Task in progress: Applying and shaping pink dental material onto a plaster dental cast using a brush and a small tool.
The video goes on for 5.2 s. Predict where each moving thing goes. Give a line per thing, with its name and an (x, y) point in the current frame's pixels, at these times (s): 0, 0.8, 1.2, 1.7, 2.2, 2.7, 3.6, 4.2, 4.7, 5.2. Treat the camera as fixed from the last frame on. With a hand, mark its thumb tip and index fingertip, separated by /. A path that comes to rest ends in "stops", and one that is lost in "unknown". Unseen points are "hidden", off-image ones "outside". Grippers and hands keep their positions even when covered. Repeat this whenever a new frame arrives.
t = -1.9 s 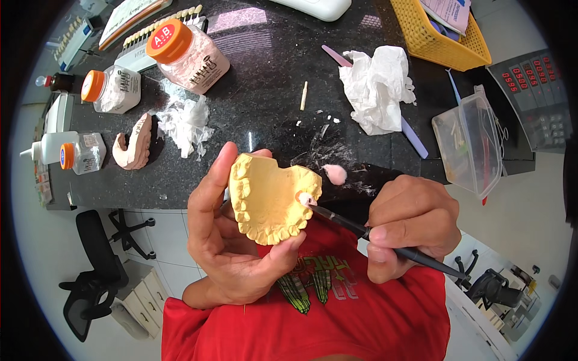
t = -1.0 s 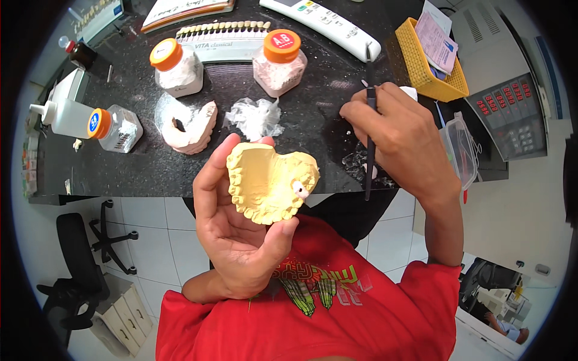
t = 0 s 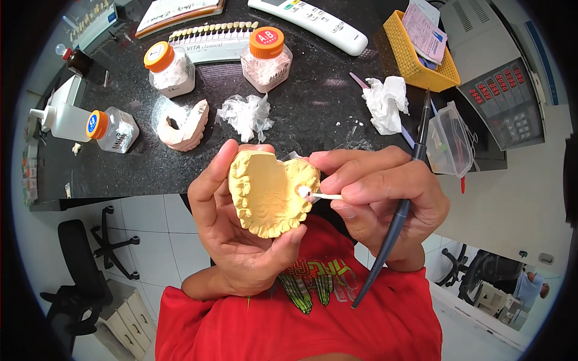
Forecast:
yellow plaster dental cast: (272, 194) (271, 196) (272, 197) (274, 200) (274, 200) (271, 172) (266, 166) (264, 159) (262, 175) (208, 191)
black-handled brush: (404, 204) (396, 206) (398, 206) (400, 204) (402, 204) (395, 224) (364, 200) (411, 199) outside outside
small pale stick: (327, 196) (320, 197) (318, 199) (318, 200) (317, 199) (315, 172) (310, 163) (303, 164) (295, 197) (243, 204)
left hand: (304, 233)/(213, 141) (306, 231)/(218, 147) (307, 230)/(218, 148) (309, 232)/(223, 154) (307, 229)/(222, 154) (299, 206)/(227, 122) (303, 200)/(216, 128) (295, 191)/(212, 120) (273, 224)/(232, 133) (223, 229)/(177, 154)
right hand: (329, 200)/(347, 183) (320, 202)/(336, 185) (320, 204)/(335, 189) (321, 206)/(336, 191) (323, 213)/(340, 185) (378, 242)/(403, 211) (354, 198)/(363, 193) (404, 229)/(419, 209) outside unknown

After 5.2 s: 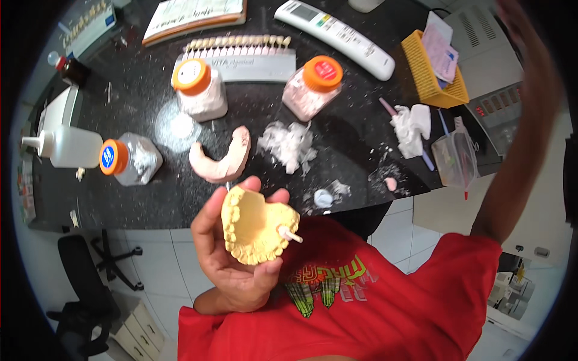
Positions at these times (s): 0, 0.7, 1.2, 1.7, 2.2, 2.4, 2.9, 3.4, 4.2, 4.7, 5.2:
black-handled brush: (439, 34) (398, 233) (419, 226) (359, 205) (398, 214) (391, 211) (353, 214) (363, 215) (413, 230) (354, 243) (358, 243)
small pale stick: (294, 237) (291, 215) (298, 212) (299, 211) (300, 213) (298, 212) (296, 213) (297, 214) (291, 215) stops
left hand: (280, 265)/(214, 185) (283, 247)/(204, 188) (294, 246)/(201, 193) (303, 247)/(204, 199) (304, 247)/(207, 200) (305, 245)/(205, 198) (307, 245)/(199, 211) (307, 245)/(201, 213) (285, 247)/(203, 185) (286, 246)/(202, 184) (284, 247)/(199, 181)

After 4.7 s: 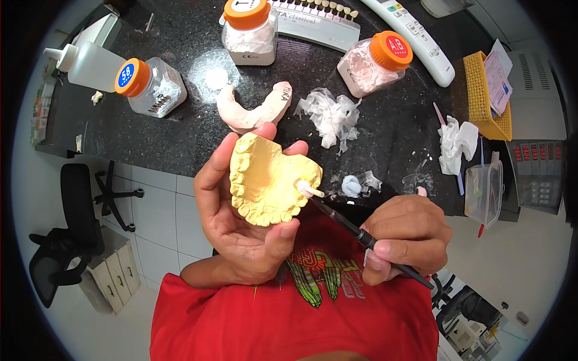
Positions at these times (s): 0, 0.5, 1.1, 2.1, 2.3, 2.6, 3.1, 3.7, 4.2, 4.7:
yellow plaster dental cast: (272, 180) (270, 180) (272, 183) (271, 184) (271, 181) (274, 177) (340, 204) (382, 208) (386, 213) (388, 198)
black-handled brush: (370, 242) (375, 242) (371, 242) (371, 243) (381, 247) (380, 246) (485, 183) (479, 254) (468, 251) (519, 225)
small pale stick: (315, 192) (313, 194) (316, 196) (316, 197) (313, 195) (306, 193) (370, 213) (420, 208) stops
large crumpled white tissue: (457, 143) (457, 143) (457, 143) (457, 143) (457, 143) (457, 143) (457, 143) (422, 217) (421, 213) (498, 167)
left hand: (296, 224)/(219, 132) (294, 225)/(217, 129) (300, 231)/(216, 136) (299, 227)/(213, 139) (292, 223)/(214, 135) (288, 227)/(225, 131) (366, 254)/(277, 134) (399, 254)/(332, 146) (399, 256)/(346, 155) (385, 227)/(376, 157)
right hand: (363, 249)/(378, 241) (368, 249)/(385, 240) (364, 244)/(375, 237) (365, 246)/(377, 238) (376, 252)/(390, 247) (374, 256)/(391, 250) (463, 156)/(486, 149) (419, 229)/(451, 225) (408, 229)/(436, 224) (523, 170)/(527, 162)

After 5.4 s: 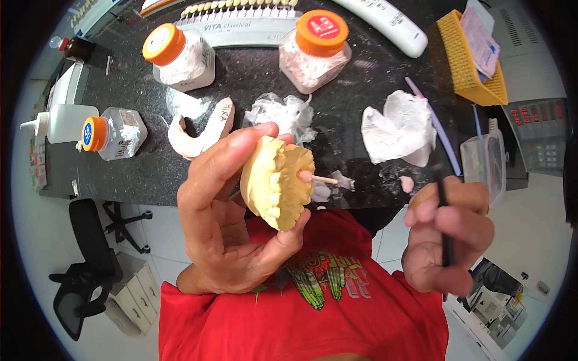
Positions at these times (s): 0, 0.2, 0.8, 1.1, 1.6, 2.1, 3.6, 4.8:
yellow plaster dental cast: (276, 182) (269, 194) (268, 195) stops
black-handled brush: (446, 230) (376, 219) (363, 229) (367, 228) (366, 232) (367, 232) (365, 233) (368, 228)
small pale stick: (324, 180) (311, 187) (307, 188) (305, 189) (304, 188) (305, 190) (307, 190) (310, 192)
left hand: (299, 215)/(231, 135) (295, 216)/(228, 161) unknown
right hand: (455, 289)/(438, 205) (376, 251)/(378, 211) (351, 236)/(361, 224) (354, 235)/(364, 222) (356, 238)/(363, 224) (358, 238)/(363, 222) (353, 235)/(358, 227) (362, 234)/(370, 223)

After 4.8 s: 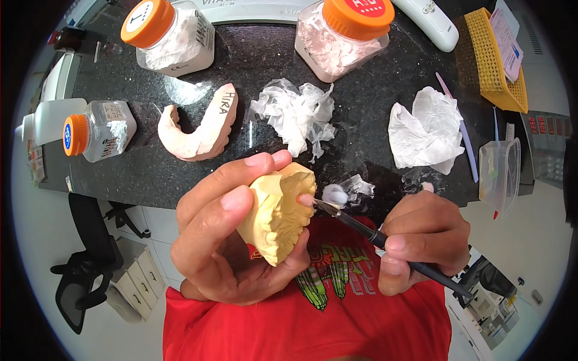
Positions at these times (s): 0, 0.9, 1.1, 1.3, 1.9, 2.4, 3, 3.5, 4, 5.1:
yellow plaster dental cast: (278, 211) (272, 211) (285, 220) (298, 232) (311, 241) (311, 240) (311, 238) (313, 258) (303, 257) (304, 259)
black-handled brush: (388, 245) (490, 214) (469, 170) (500, 203) (443, 227) (431, 233) (445, 236) (544, 210) (531, 221) (447, 272)
small pale stick: (328, 205) (327, 205) (343, 224) (352, 256) (358, 278) (358, 275) (358, 271) (360, 278) (350, 277) (356, 263)
large crumpled white tissue: (426, 130) (426, 130) (422, 118) (416, 122) (369, 176) (366, 174) (365, 164) (472, 110) (444, 108) (444, 108)
left hand: (308, 228)/(225, 191) (308, 234)/(210, 178) (320, 258)/(218, 170) (324, 291)/(250, 152) (323, 302)/(257, 153) unknown
right hand: (381, 251)/(390, 240) (453, 191)/(486, 138) (432, 149)/(445, 131) (454, 161)/(461, 147) (366, 259)/(364, 254) (361, 273)/(358, 262) (376, 258)/(370, 241) (550, 141)/(550, 108) (533, 169)/(539, 142) (352, 263)/(379, 267)

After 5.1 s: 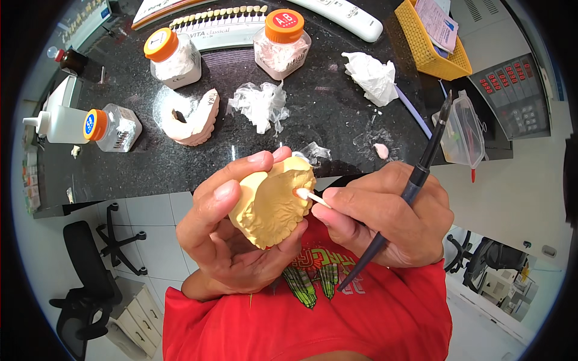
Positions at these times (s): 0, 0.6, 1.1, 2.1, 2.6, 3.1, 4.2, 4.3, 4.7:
yellow plaster dental cast: (273, 200) (274, 195) (225, 194) (233, 185) (236, 185) (237, 185) (255, 182) stops
black-handled brush: (409, 195) (416, 196) (397, 201) (371, 200) (379, 200) (375, 198) (353, 194) stops
small pale stick: (319, 200) (321, 197) (263, 190) (273, 192) (278, 183) (278, 181) (289, 173) stops
left hand: (306, 218)/(223, 184) (310, 225)/(221, 164) (260, 216)/(173, 156) (262, 214)/(178, 150) (270, 209)/(180, 165) (271, 209)/(183, 168) (275, 196)/(214, 156) (279, 203)/(212, 156) (278, 193)/(226, 157)
right hand: (320, 209)/(338, 197) (323, 224)/(351, 191) (379, 192)/(376, 165) (347, 195)/(356, 186) (351, 194)/(359, 185) (348, 193)/(355, 184) (347, 204)/(358, 185) (346, 203)/(354, 185) (342, 205)/(350, 188)

